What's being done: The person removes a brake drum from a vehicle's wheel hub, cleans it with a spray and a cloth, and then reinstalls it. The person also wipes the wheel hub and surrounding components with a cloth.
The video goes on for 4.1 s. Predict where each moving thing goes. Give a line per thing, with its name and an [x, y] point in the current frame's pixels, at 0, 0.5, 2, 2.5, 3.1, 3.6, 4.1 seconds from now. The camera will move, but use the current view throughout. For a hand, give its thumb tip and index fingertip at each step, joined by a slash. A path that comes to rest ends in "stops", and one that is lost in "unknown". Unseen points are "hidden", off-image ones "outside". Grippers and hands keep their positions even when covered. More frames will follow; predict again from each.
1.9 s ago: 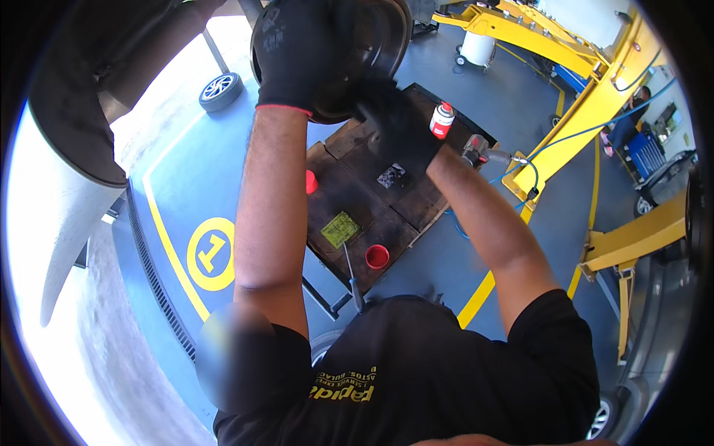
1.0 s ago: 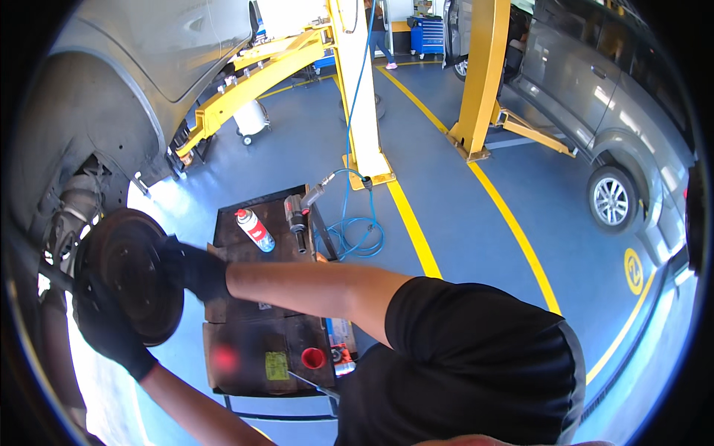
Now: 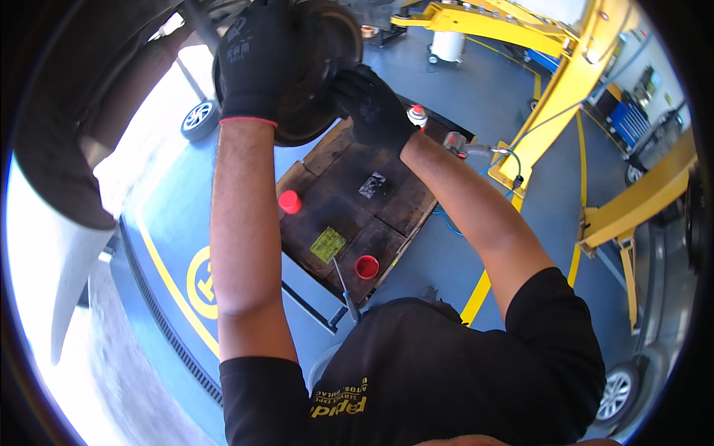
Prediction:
dark round metal brake drum: [292, 69] [291, 68] [303, 80] [297, 77] [293, 71] [298, 70] [300, 71]
left hand: [305, 11]/outside [300, 18]/[288, 16] [302, 25]/[285, 11] [304, 26]/[292, 23] [315, 29]/[300, 8] [302, 34]/[292, 7] [309, 40]/[294, 8]
right hand: [353, 109]/[332, 92] [358, 99]/[334, 87] [355, 106]/[330, 93] [355, 113]/[328, 88] [333, 117]/[339, 75] [327, 107]/[349, 68] [433, 169]/[424, 160]

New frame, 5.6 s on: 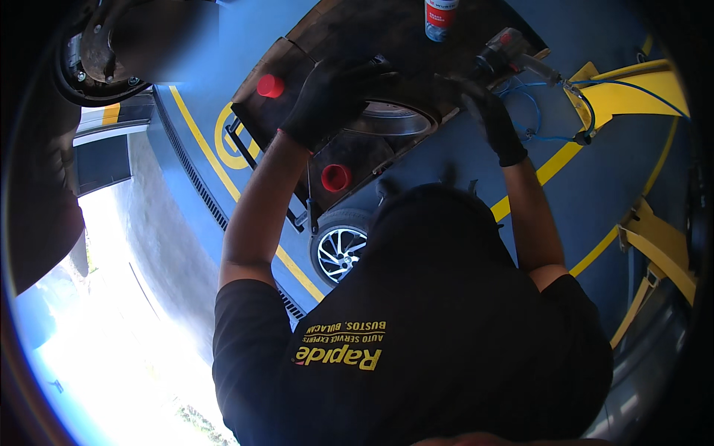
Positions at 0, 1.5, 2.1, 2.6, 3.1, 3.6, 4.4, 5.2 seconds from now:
dark round metal brake drum: [377, 106] [337, 137] [358, 97] [365, 103] [368, 102] [379, 101] [383, 103] [375, 107]
left hand: [366, 97]/[390, 75] [338, 114]/[312, 83] [362, 104]/[338, 73] [353, 98]/[326, 90] [362, 95]/[337, 86] [401, 96]/[389, 66] [399, 84]/[397, 61] [374, 94]/[375, 69]
right hand: [467, 98]/[455, 83] [366, 137]/[352, 131] [391, 117]/[384, 97] [385, 113]/[377, 97] [396, 102]/[378, 105] [401, 131]/[386, 112] [401, 123]/[389, 108] [390, 122]/[378, 113]

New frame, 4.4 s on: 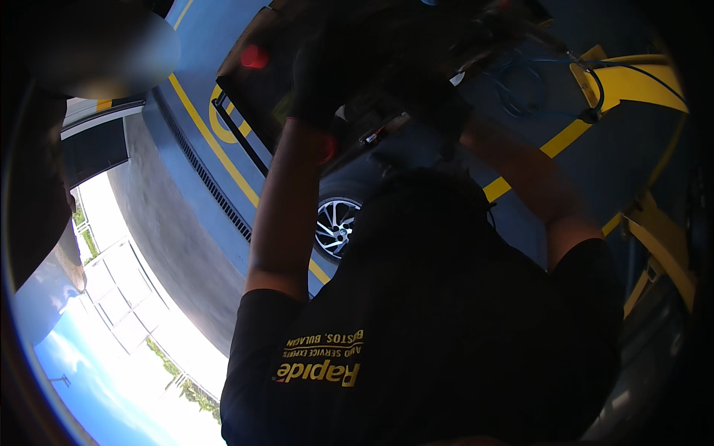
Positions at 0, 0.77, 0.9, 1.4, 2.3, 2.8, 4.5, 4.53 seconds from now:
dark round metal brake drum: [368, 69] [360, 74] [361, 73] [372, 55] [337, 45] [338, 71] [387, 66] [389, 68]
left hand: [385, 49]/[383, 25] [359, 60]/[359, 34] [363, 58]/[362, 34] [343, 108]/[329, 84] [285, 113]/[247, 93] [339, 124]/[289, 101] [398, 50]/[401, 29] [396, 50]/[397, 29]
right hand: [392, 91]/[379, 75] [378, 90]/[365, 81] [370, 91]/[360, 83] [405, 51]/[392, 51] [368, 64]/[360, 60] [377, 75]/[364, 72] [415, 122]/[400, 100] [408, 122]/[396, 99]

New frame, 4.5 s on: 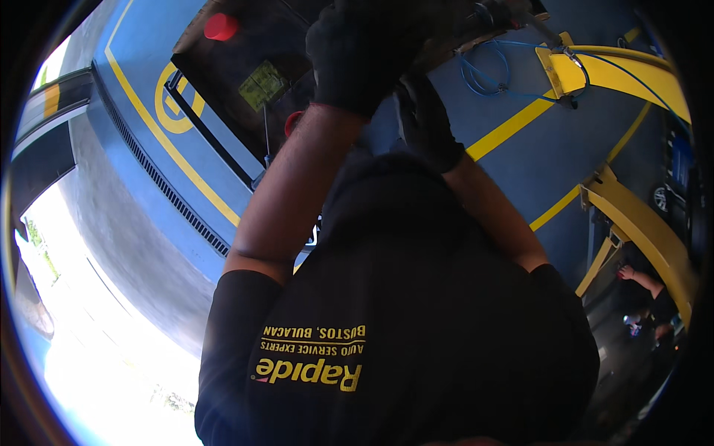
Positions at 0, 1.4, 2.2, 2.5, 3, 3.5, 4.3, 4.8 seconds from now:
dark round metal brake drum: [407, 33] [310, 60] [284, 74] [276, 76] [279, 78] [280, 78] [290, 50] [306, 40]
left hand: [420, 15]/outside [272, 27]/[263, 10] [251, 37]/[248, 21] [237, 48]/[229, 29] [232, 49]/[230, 29] [244, 48]/[240, 28] [299, 14]/outside outside
right hand: [408, 94]/[398, 68] [339, 85]/[330, 55] [288, 69]/[267, 64] [271, 68]/[254, 60] [268, 75]/[254, 62] [290, 80]/[276, 66] [385, 53]/[372, 34] [440, 70]/[436, 52]

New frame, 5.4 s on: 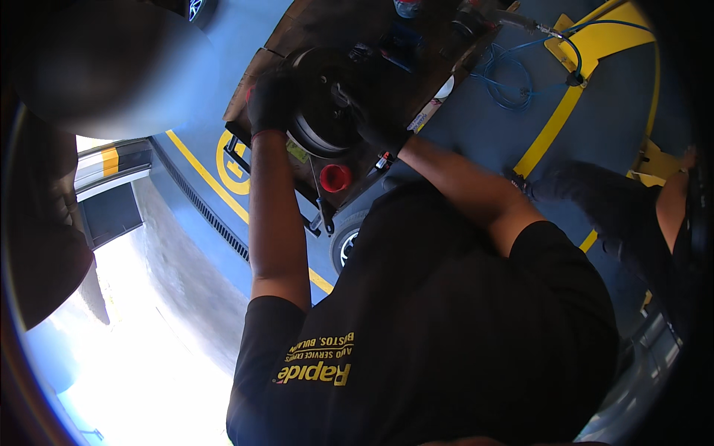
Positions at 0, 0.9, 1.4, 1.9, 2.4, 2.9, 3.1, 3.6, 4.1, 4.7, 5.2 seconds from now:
dark round metal brake drum: [324, 100] [319, 100] [315, 102] [326, 101] [338, 98] [337, 116] [344, 113] [343, 111] [326, 112] [323, 99] [357, 86]
small gray abrasive cloth: hidden hidden hidden hidden hidden [425, 86] hidden hidden hidden [414, 98] hidden
left hand: [291, 77]/[286, 72] [274, 79]/[275, 68] [268, 87]/[269, 71] [283, 82]/[281, 73] [313, 67]/[303, 77] [310, 97]/[304, 115] [319, 99]/[313, 117] [328, 96]/[320, 114] [313, 91]/[301, 104] [337, 92]/[302, 77] [364, 89]/[344, 65]
right hand: [345, 101]/[338, 81] [332, 101]/[326, 81] [323, 100]/[317, 81] [363, 98]/[353, 82] [391, 123]/[376, 101] [428, 99]/[417, 69] [415, 67]/[425, 22] [390, 47]/[402, 4] [433, 71]/[452, 31] [409, 108]/[412, 79] [392, 113]/[394, 89]

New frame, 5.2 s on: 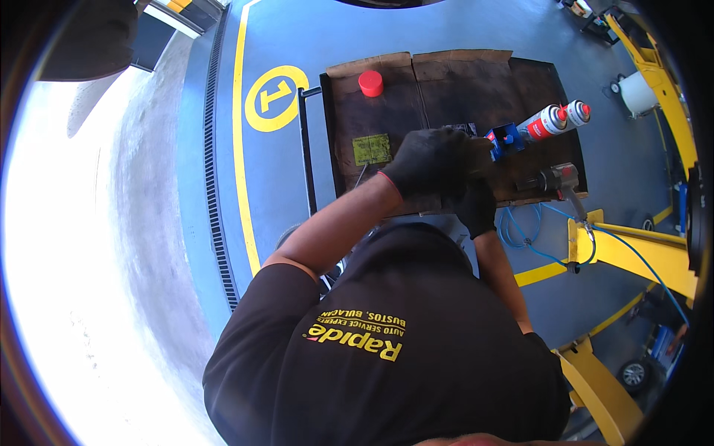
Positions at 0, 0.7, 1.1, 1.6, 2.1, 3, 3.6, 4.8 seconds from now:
dark round metal brake drum: [460, 162] [343, 110] [334, 134] [318, 129] stops
small gray abrasive cloth: hidden hidden hidden [423, 145] outside hidden hidden hidden
left hand: [462, 168]/[465, 139] [336, 108]/[318, 104] [304, 132]/[303, 135] [364, 138]/[341, 103] outside outside outside outside
right hand: [446, 189]/[462, 174] [453, 191]/[464, 180] [457, 193]/[453, 177] [439, 144]/[430, 132] outside outside outside outside

